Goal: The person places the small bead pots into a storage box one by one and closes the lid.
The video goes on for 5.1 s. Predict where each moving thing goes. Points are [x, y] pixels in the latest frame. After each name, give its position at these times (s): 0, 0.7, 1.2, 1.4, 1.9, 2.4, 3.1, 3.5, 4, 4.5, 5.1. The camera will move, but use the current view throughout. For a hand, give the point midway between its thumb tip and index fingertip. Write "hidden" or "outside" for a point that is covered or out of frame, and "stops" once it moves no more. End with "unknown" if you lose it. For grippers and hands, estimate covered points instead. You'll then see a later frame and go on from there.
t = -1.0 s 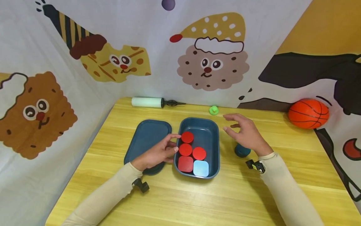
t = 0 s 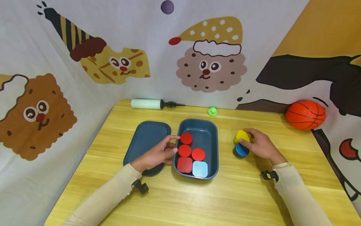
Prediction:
yellow square bead pot: [241, 137] [241, 137] [240, 132] [240, 130] [233, 125] [217, 127] [200, 138] [199, 141] stops
right hand: [243, 135] [241, 134] [240, 129] [239, 127] [231, 123] [215, 126] [197, 139] [196, 142] [197, 141] [204, 136] [225, 132]

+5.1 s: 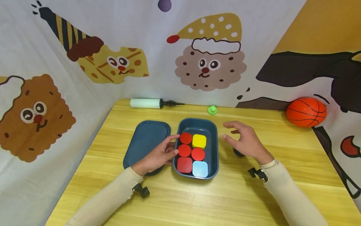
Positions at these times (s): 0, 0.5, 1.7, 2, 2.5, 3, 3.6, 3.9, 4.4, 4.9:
blue round bead pot: [239, 153] [239, 153] [241, 148] [240, 144] [232, 134] [220, 126] [200, 125] [194, 125] [192, 128] [190, 128]
right hand: [225, 131] [241, 139] [243, 150] [242, 144] [234, 135] [221, 127] [202, 125] [195, 126] [193, 129] [193, 129]

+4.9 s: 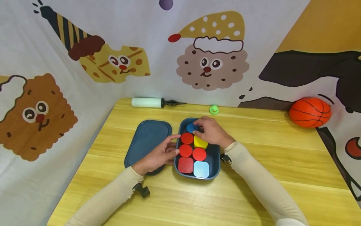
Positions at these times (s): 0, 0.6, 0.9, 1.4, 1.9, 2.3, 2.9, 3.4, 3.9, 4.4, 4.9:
dark blue storage box lid: [148, 145] [148, 145] [148, 145] [148, 145] [148, 145] [148, 147] [141, 143] [146, 137] [167, 137] [189, 120] [199, 109]
left hand: [180, 143] [183, 142] [174, 138] [144, 137] [129, 144] [128, 145] [120, 148] [123, 144] [144, 142] [166, 133] [173, 118]
right hand: [195, 129] [197, 125] [188, 127] [162, 137] [155, 147] [159, 151] [159, 148] [168, 138] [191, 125] [215, 111] [227, 110]

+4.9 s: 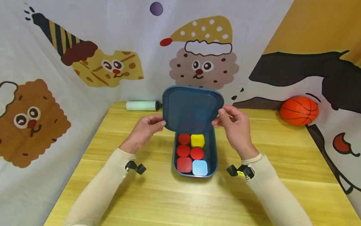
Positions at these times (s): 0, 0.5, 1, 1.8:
dark blue storage box lid: [192, 110] [194, 121] [193, 131] [196, 143]
left hand: [167, 120] [167, 114] [169, 114] [177, 128]
right hand: [218, 110] [222, 117] [219, 129] [218, 142]

